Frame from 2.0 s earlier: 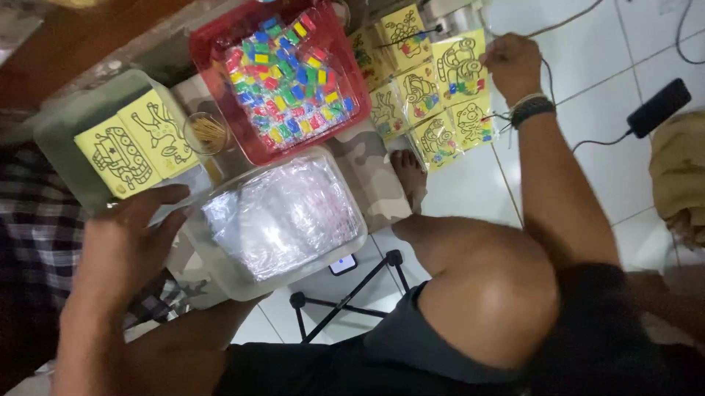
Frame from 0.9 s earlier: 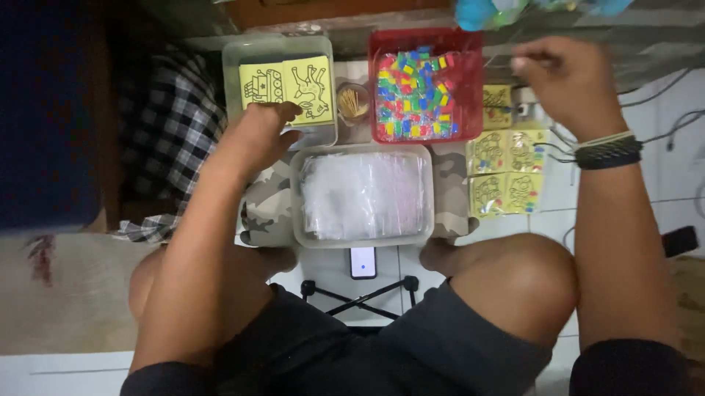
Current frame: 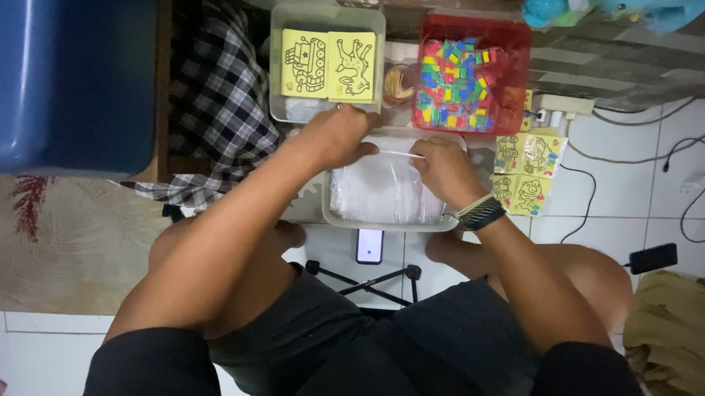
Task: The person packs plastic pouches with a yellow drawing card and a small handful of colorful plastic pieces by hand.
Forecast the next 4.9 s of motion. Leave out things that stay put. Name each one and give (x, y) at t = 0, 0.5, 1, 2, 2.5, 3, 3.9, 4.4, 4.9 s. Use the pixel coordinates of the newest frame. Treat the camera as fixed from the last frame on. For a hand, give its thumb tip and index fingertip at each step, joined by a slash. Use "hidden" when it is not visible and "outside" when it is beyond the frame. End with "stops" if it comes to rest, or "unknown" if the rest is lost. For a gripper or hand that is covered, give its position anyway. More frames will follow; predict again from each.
clear plastic pouch: (392, 161) (409, 146) (413, 156) (435, 146) (446, 119) (423, 85) (395, 86) (401, 91) (402, 77)
left hand: (371, 149)/(373, 129) (387, 151)/(405, 122) (389, 172)/(398, 148) (413, 173)/(421, 122) (431, 141)/(436, 119) (407, 111)/(411, 99) (389, 102)/(398, 93) (391, 105)/(396, 95) (389, 81)/(395, 91)
right hand: (416, 159)/(413, 157) (438, 137)/(438, 132) (435, 155)/(436, 145) (461, 138)/(454, 144) (458, 109)/(460, 99) (435, 104)/(448, 65) (409, 103)/(422, 47) (404, 112)/(413, 78) (408, 93)/(419, 62)

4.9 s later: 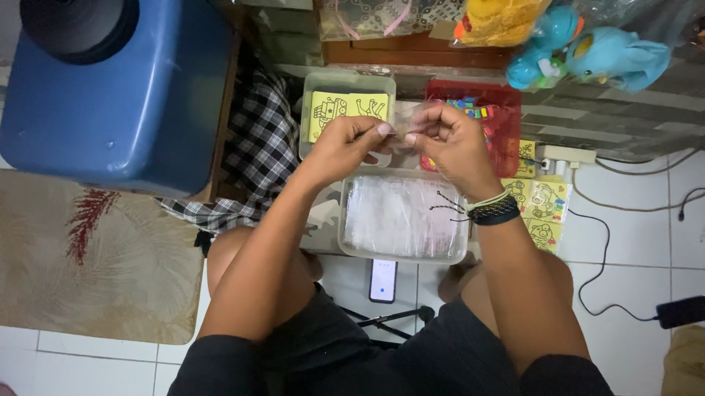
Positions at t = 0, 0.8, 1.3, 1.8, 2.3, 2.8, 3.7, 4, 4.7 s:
clear plastic pouch: (401, 125) (361, 70) (330, 52) (331, 55) (374, 67) (430, 128) (428, 151) (423, 160) (416, 142)
yellow deer drawing card: (369, 107) (369, 107) (369, 115) (404, 115) (462, 115) (512, 91) (463, 120) (451, 134) (402, 161)
left hand: (389, 128)/(395, 136) (348, 94)/(357, 94) (316, 82)/(327, 76) (319, 77)/(327, 73) (364, 96)/(366, 97) (416, 155)/(419, 153) (412, 167)/(424, 153) (415, 166)/(419, 155) (403, 152)/(404, 146)
right hand: (406, 137)/(414, 115) (427, 124)/(421, 115) (371, 135)/(366, 130) (391, 107)/(396, 116) (489, 118)/(514, 85) (545, 92)/(554, 100) (503, 104)/(501, 97) (481, 113)/(480, 104) (429, 148)/(428, 137)

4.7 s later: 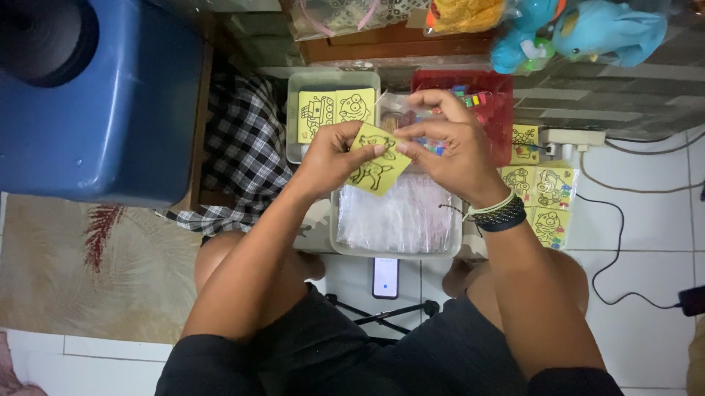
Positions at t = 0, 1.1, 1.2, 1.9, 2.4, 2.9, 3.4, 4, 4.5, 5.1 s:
clear plastic pouch: (388, 137) (377, 86) (376, 85) (380, 146) (385, 156) (389, 157) (393, 155) (394, 154) (335, 105) (298, 85)
yellow deer drawing card: (374, 158) (355, 104) (353, 104) (367, 166) (378, 176) (380, 175) (385, 174) (383, 174) (325, 127) (273, 102)
strip of colorful plastic pieces: hidden hidden (453, 126) (480, 91) (462, 113) (422, 125) (407, 141) (396, 177) (345, 127) (306, 103)
left hand: (378, 148)/(379, 142) (351, 106)/(349, 107) (350, 105)/(349, 102) (368, 167)/(368, 156) (369, 176)/(371, 172) (375, 174)/(376, 170) (379, 173)/(385, 167) (385, 170)/(389, 165) (326, 128)/(321, 140) (286, 104)/(292, 95)
right hand: (397, 144)/(395, 133) (467, 113)/(454, 116) (445, 141)/(452, 128) (481, 97)/(480, 93) (458, 114)/(471, 113) (423, 128)/(434, 104) (415, 135)/(416, 135) (403, 141)/(407, 133) (396, 127)/(396, 116) (376, 136)/(385, 144)

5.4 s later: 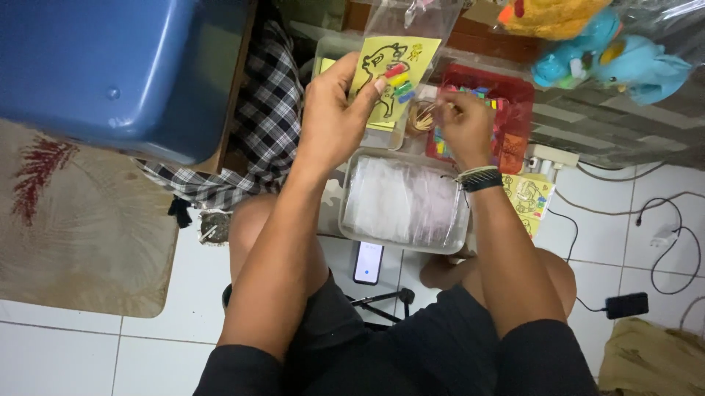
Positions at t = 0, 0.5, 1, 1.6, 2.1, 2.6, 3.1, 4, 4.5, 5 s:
clear plastic pouch: (398, 59) (479, 127) (511, 209) (439, 160) (429, 73) (440, 55) (465, 91) (485, 117) (481, 119) (501, 103)
yellow deer drawing card: (392, 78) (465, 148) (494, 226) (429, 176) (419, 92) (428, 76) (445, 105) (472, 129) (471, 131) (475, 119)
strip of colorful plastic pieces: (401, 84) (467, 163) (484, 256) (426, 206) (416, 127) (419, 113) (432, 130) (457, 154) (456, 161) (458, 145)
thin wooden toothpick: (434, 108) hidden hidden (549, 206) (462, 110) (513, 101) (593, 87) (511, 116) hidden hidden
left hand: (382, 78)/(387, 74) (450, 164)/(454, 130) (465, 185)/(471, 158) (413, 192)/(412, 175) (406, 106)/(406, 94) (405, 93)/(410, 79) (418, 115)/(422, 103) (439, 137)/(445, 120) (450, 143)/(453, 123) (453, 133)/(455, 125)
right hand: (441, 99)/(439, 98) (497, 137)/(497, 140) (541, 224)/(541, 234) (567, 197)/(575, 195) (467, 101)/(482, 85) (439, 108)/(435, 95) (619, 78)/(633, 77) (524, 108)/(529, 102) (519, 105)/(510, 107) (574, 104)/(565, 71)

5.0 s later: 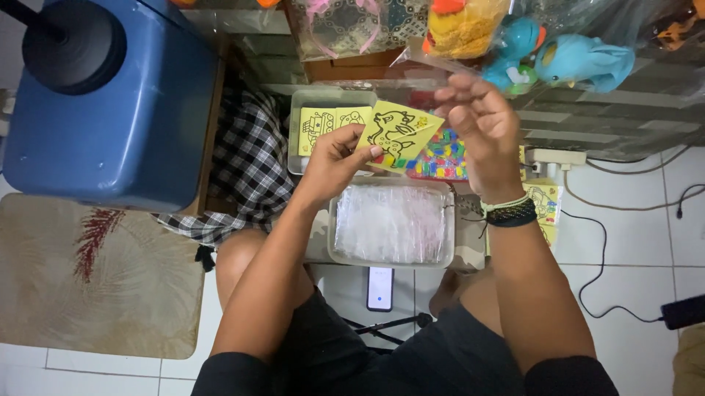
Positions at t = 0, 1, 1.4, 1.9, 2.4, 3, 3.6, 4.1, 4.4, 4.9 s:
clear plastic pouch: (408, 119) (391, 143) (396, 143) (380, 143) (383, 147) (387, 151) (390, 149) (390, 153) (396, 146) (394, 135)
yellow deer drawing card: (398, 135) (389, 159) (394, 157) (377, 151) (381, 153) (385, 152) (389, 149) (388, 154) (394, 146) (392, 135)
strip of colorful plastic pieces: (389, 160) (393, 169) (395, 173) (379, 171) (380, 168) hidden hidden (396, 174) (404, 168) (400, 160)
left hand: (380, 150)/(384, 143) (369, 132)/(371, 106) (391, 152)/(398, 132) (372, 137)/(377, 119) (374, 138)/(379, 123) (371, 136)/(377, 125) (373, 139)/(374, 133) (368, 139)/(369, 132) (373, 142)/(372, 129) (363, 134)/(360, 134)
right hand: (452, 109)/(451, 83) (413, 128)/(416, 147) (423, 117)/(414, 134) (407, 134)/(414, 91) (403, 140)/(404, 124) (408, 137)/(408, 128) (415, 133)/(417, 132) (409, 135)/(415, 124) (419, 131)/(425, 123) (413, 132)/(419, 127)

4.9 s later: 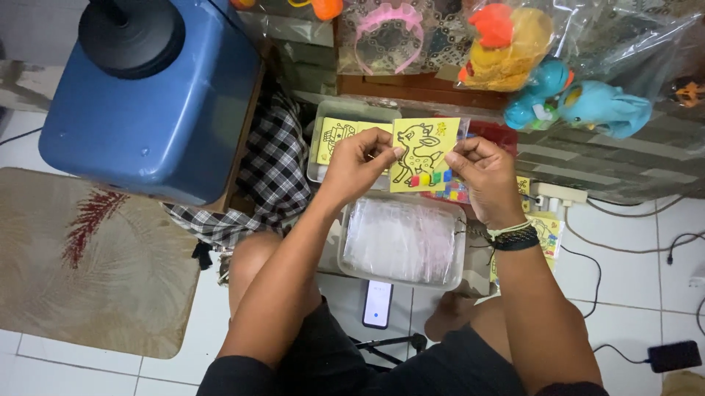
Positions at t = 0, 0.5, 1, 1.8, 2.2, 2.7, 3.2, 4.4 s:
clear plastic pouch: (426, 154) (460, 163) (557, 167) (569, 216) (516, 224) (501, 204) (507, 200) (521, 187)
yellow deer drawing card: (424, 154) (457, 163) (555, 166) (568, 215) (515, 223) (499, 203) (506, 199) (520, 187)
strip of colorful plastic pieces: (430, 178) (463, 187) (566, 195) (566, 236) (519, 233) (503, 216) (506, 213) (523, 195)
left hand: (397, 149)/(394, 149) (403, 157)/(406, 149) (393, 156)/(392, 153) (393, 167)/(391, 163) (390, 173)/(390, 171) (384, 173)/(384, 169) (385, 176)/(386, 171) (381, 180)/(383, 169)
right hand: (445, 153)/(451, 149) (480, 163)/(485, 160) (584, 171)/(587, 172) (584, 221)/(587, 219) (529, 221)/(532, 221) (509, 206)/(523, 220) (519, 209)/(527, 219) (534, 199)/(535, 195)

